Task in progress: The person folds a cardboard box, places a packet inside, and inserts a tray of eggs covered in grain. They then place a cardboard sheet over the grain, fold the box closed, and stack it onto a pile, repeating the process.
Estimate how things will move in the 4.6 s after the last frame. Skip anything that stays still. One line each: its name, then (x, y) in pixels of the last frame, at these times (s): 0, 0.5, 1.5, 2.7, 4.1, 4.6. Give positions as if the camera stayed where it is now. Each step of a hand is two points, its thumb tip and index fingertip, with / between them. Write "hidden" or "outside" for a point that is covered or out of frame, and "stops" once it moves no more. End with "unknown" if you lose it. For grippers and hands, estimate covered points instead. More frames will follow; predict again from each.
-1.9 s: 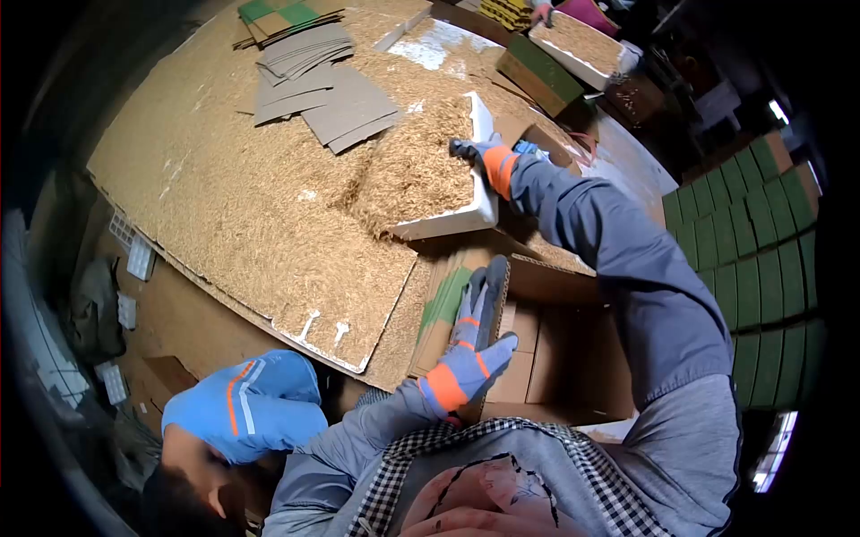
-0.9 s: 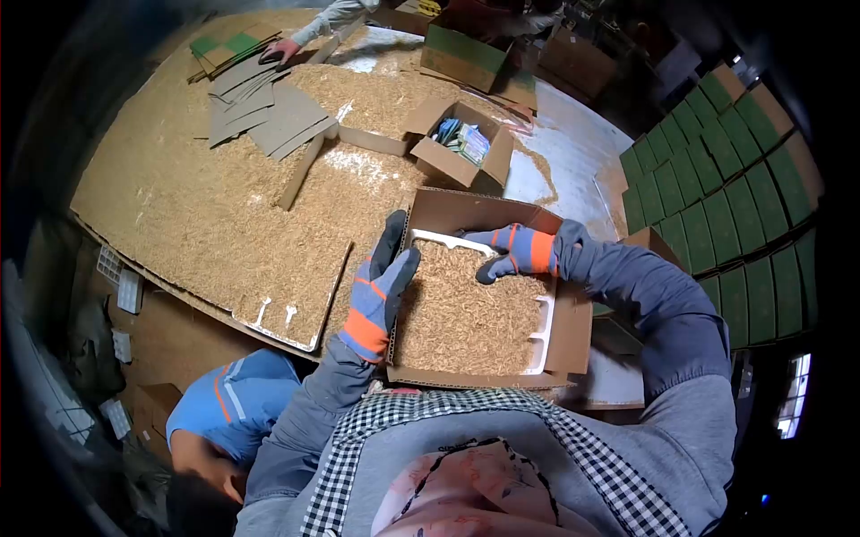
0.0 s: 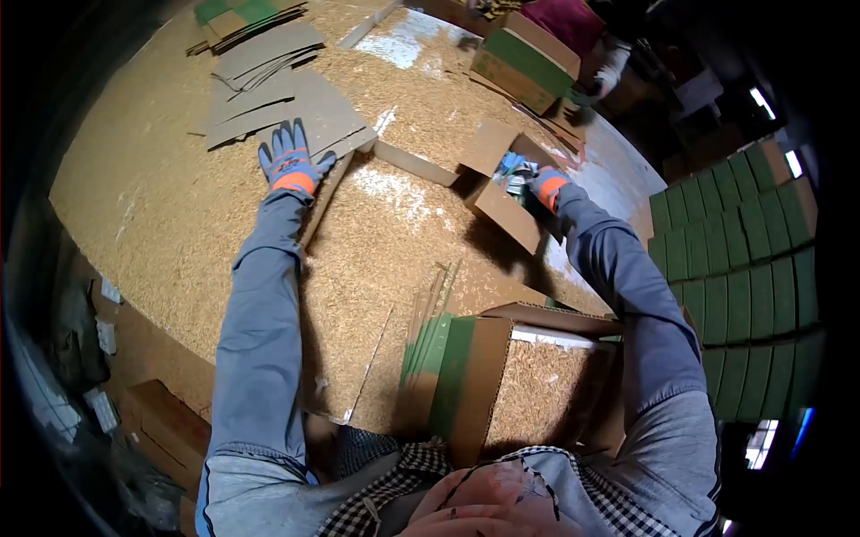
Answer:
green and brown cardboard box: (535, 383) (535, 383) (538, 373) (681, 360) stops
green and brown cardboard box: hidden hidden hidden (481, 345) (493, 351) (486, 377)
white egg tray covered in grain: (343, 356) (343, 356) (343, 356) (343, 356) (343, 356) (289, 321)
flat cardboard sheet: (322, 114) (421, 141) (532, 384) hidden hidden hidden
small colorful packet: (521, 175) (561, 182) (549, 376) (681, 373) stops
left hand: (328, 153)/(298, 118) (338, 169)/(369, 133) (427, 395)/(432, 369) (383, 384)/(361, 344) (445, 382)/(466, 329) (407, 383)/(413, 334)
right hand: (525, 180)/(535, 176) (574, 174)/(579, 151) (595, 405)/(589, 389) (450, 429)/(464, 381) (571, 401)/(583, 374) (310, 284)/(299, 235)

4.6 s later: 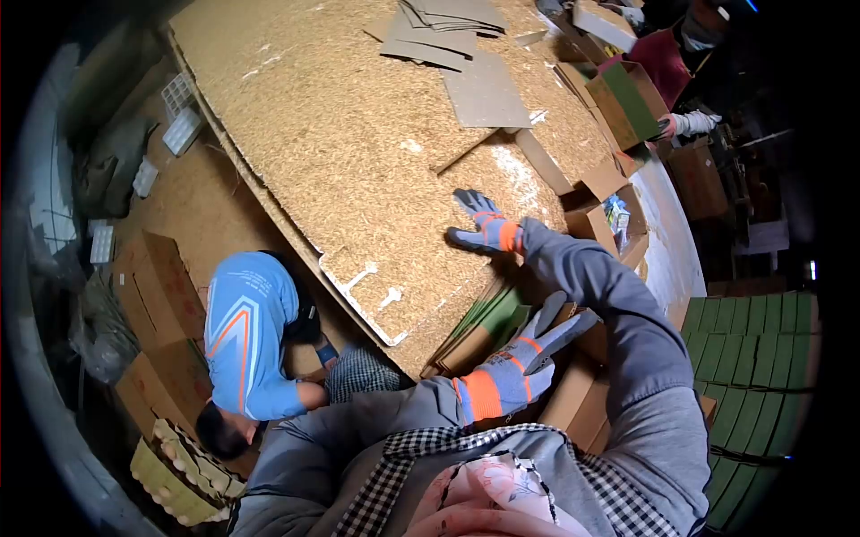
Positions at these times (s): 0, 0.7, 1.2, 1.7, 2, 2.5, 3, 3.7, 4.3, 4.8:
green and brown cardboard box: (571, 383) (590, 381) (581, 372) (570, 372) (570, 372) (570, 372) (570, 372) (570, 372) (620, 368) (688, 455)
white egg tray covered in grain: (410, 262) (728, 320) (581, 385) (587, 377) (587, 377) (587, 377) (587, 377) hidden hidden hidden
flat cardboard sheet: hidden hidden hidden hidden (442, 46) (443, 44) (455, 57) (602, 411) (623, 389) (703, 450)
small colorful packet: hidden hidden hidden (613, 211) (623, 218) (677, 253) (686, 356) (582, 411) (610, 420) hidden
left hand: (546, 357)/(588, 313) (603, 339)/(591, 289) (583, 347)/(585, 300) (531, 273)/(531, 238) (496, 122)/(491, 87) (462, 66)/(467, 60) (460, 90)/(463, 79) (572, 351)/(579, 354) (550, 353)/(552, 339) (680, 445)/(683, 434)
right hand: (456, 238)/(460, 190) (757, 371)/(760, 341) (617, 390)/(628, 380) (608, 218)/(622, 222) (641, 228)/(638, 223) (684, 252)/(681, 248) (692, 367)/(694, 350) (572, 429)/(584, 391) (615, 454)/(619, 435) (654, 493)/(666, 485)

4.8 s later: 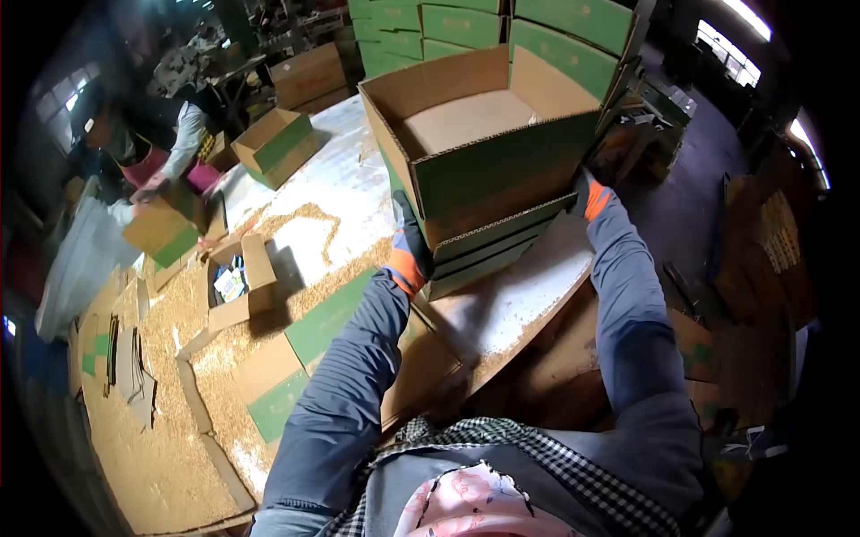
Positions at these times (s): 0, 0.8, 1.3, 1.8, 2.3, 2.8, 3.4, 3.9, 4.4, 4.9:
green and brown cardboard box: (481, 145) (465, 132) stops
green and brown cardboard box: (336, 352) (214, 444) (164, 487) (184, 450) (168, 413) (201, 464) (197, 454) (226, 431) (221, 453) (214, 450)
white egg tray covered in grain: hidden hidden hidden hidden hidden (127, 359) (181, 309) (129, 392) (209, 460) (228, 451)
left hand: (421, 201)/(423, 183) (227, 485)/(218, 480) (182, 489)/(154, 449) (130, 412)/(111, 389) (154, 441)/(154, 420) (169, 467)/(142, 441) (175, 469)/(145, 458) (168, 441)/(146, 429) (159, 466)/(152, 456) (239, 480)/(244, 471)
right hand: (569, 171)/(560, 148) (279, 430)/(257, 384) (130, 399)/(128, 369) (172, 441)/(185, 419) (196, 358)/(193, 314) (229, 388)/(219, 382) (200, 302)/(215, 282) (122, 317)/(127, 314) (191, 416)/(183, 414) (173, 303)/(163, 289)

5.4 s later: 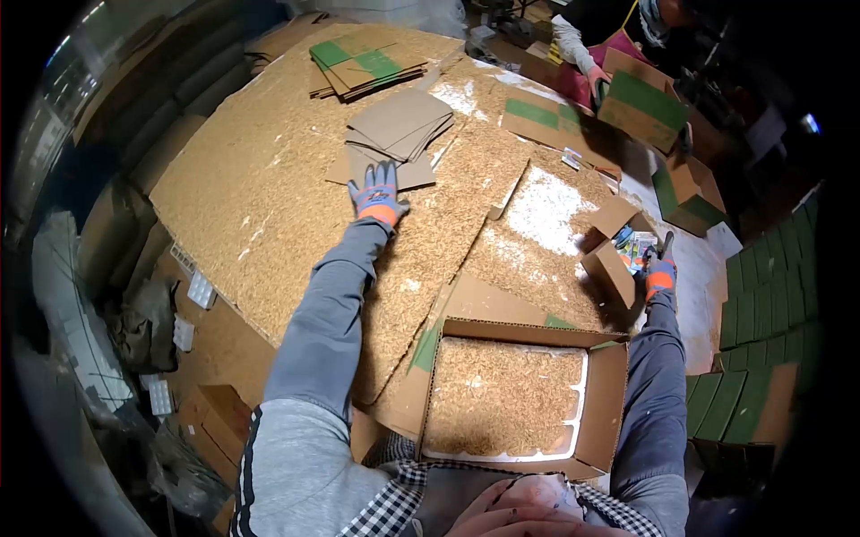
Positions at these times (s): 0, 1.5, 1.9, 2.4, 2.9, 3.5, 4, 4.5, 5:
green and brown cardboard box: (521, 399) (521, 399) (570, 394) hidden (795, 392) stops
green and brown cardboard box: hidden hidden hidden hidden (631, 447) (557, 435) (582, 432) (552, 397) (500, 406)
flat cardboard sheet: (390, 168) (527, 420) (575, 401) hidden hidden hidden hidden hidden hidden
small colorful packet: (637, 250) (503, 436) (550, 434) hidden hidden hidden hidden hidden hidden
left hand: (409, 202)/(390, 159) (457, 441)/(508, 446) (473, 408)/(485, 384) unknown
right hand: (650, 247)/(668, 232) (495, 475)/(512, 424) (630, 457)/(629, 438) unknown

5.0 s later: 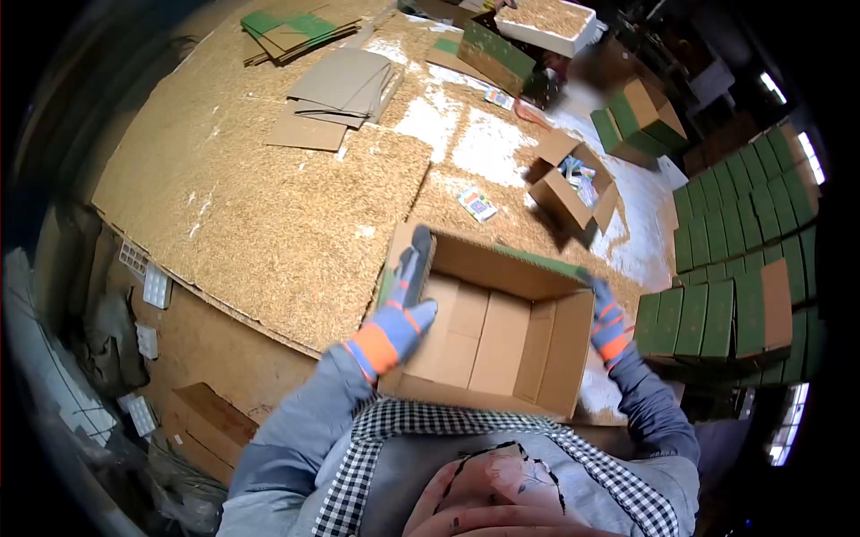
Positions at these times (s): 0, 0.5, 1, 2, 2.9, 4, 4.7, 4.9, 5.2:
green and brown cardboard box: (486, 329) (461, 314) (502, 331) (488, 325) (491, 317) (729, 342) (791, 341) (790, 337) (791, 310)
green and brown cardboard box: hidden hidden hidden hidden hidden hidden (582, 343) (582, 343) (521, 346)
white egg tray covered in grain: (383, 175) (371, 167) (449, 102) (481, 326) (481, 326) hidden hidden hidden hidden
flat cardboard sheet: (306, 132) (306, 132) (306, 132) (306, 132) (359, 124) (716, 336) hidden hidden hidden
small colorful packet: (476, 204) (476, 204) (476, 204) (476, 204) (614, 195) (675, 339) hidden hidden hidden
left hand: (427, 293)/(411, 229) (428, 315)/(409, 260) (429, 305)/(424, 271) (421, 285)/(413, 253) (348, 156)/(355, 145) (619, 356)/(628, 335) (781, 314)/(783, 326) (762, 326)/(774, 298) (462, 320)/(439, 299)
right hand: (572, 302)/(576, 274) (395, 180)/(417, 157) (490, 79)/(474, 81) (487, 272)/(479, 242) (632, 222)/(621, 193) (718, 413)/(730, 390) (777, 379)/(782, 365) (777, 387)/(781, 383) (581, 354)/(595, 333)

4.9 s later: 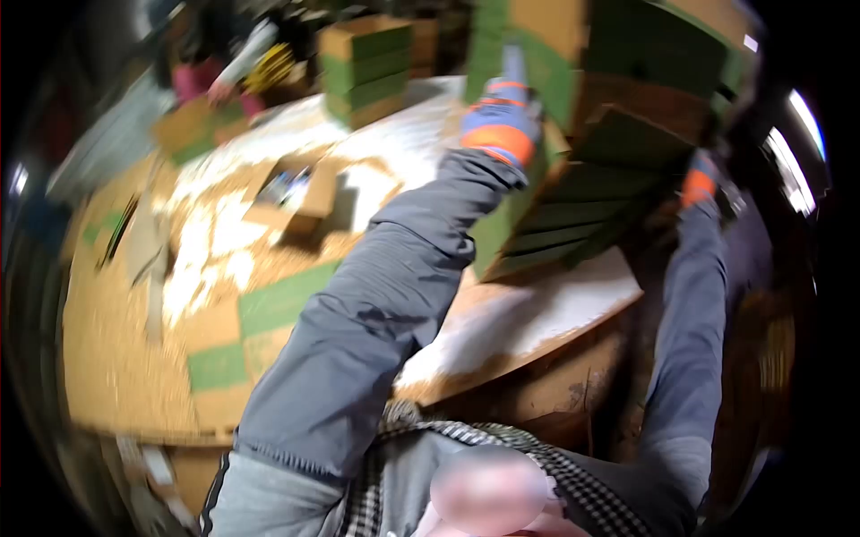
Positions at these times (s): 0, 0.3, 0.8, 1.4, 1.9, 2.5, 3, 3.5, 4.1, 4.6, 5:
green and brown cardboard box: (625, 67) (388, 47) stops
green and brown cardboard box: (249, 342) (249, 367) (157, 328) (176, 361) (176, 373) (186, 364) (212, 354) (194, 354) (200, 350) stops
white egg tray covered in grain: hidden hidden (167, 389) (167, 389) (167, 389) (142, 390) (134, 296) (209, 355) stops
flat cardboard sheet: hidden hidden hidden hidden hidden hidden hidden (93, 271) (135, 258) (100, 301) (162, 361)
small colorful packet: hidden hidden hidden hidden hidden hidden hidden hidden (242, 193) (149, 193) (181, 351)
left hand: (531, 107)/(505, 60) (211, 368)/(176, 363) (177, 401)/(154, 364) (166, 365)/(157, 321) (161, 392)/(140, 355) (165, 384)/(140, 349) (149, 351)/(154, 344) (144, 375)/(136, 356) (156, 262)/(144, 245) (97, 314)/(95, 310) (127, 375)/(111, 349)
right hand: (706, 147)/(710, 137) (339, 338)/(345, 308) (176, 287)/(171, 263) (182, 324)/(172, 300) (168, 261)/(154, 238) (121, 358)/(121, 337) (128, 232)/(134, 232) (181, 211)/(196, 214) (247, 199)/(253, 191) (169, 226)/(157, 211) (192, 369)/(191, 329)

